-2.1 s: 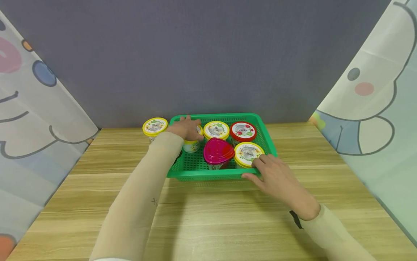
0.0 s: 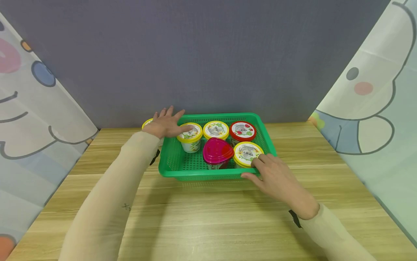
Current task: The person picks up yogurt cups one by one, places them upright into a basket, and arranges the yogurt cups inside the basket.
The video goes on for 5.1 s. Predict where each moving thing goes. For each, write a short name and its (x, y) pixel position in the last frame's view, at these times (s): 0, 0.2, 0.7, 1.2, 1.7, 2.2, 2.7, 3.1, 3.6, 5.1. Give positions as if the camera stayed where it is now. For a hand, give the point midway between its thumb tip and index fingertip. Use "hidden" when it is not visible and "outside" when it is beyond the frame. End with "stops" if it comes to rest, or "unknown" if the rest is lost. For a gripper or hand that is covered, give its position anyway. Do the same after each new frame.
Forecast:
yogurt cup with yellow lid: (149, 125) (149, 125) (149, 125) (149, 125) (155, 132) (154, 135) (152, 139) (152, 141) (149, 140) (149, 130)
left hand: (185, 117) (178, 117) (164, 115) (159, 119) (161, 122) (161, 124) (160, 127) (160, 128) (156, 127) (156, 120)

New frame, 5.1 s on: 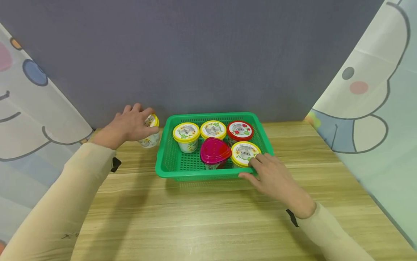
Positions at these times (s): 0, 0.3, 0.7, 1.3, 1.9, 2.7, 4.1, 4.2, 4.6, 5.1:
yogurt cup with yellow lid: (148, 131) (151, 127) (156, 125) (165, 127) (173, 133) (181, 147) (187, 156) stops
left hand: (153, 120) (156, 117) (161, 115) (170, 118) (179, 125) (189, 140) (195, 157) (196, 158) stops

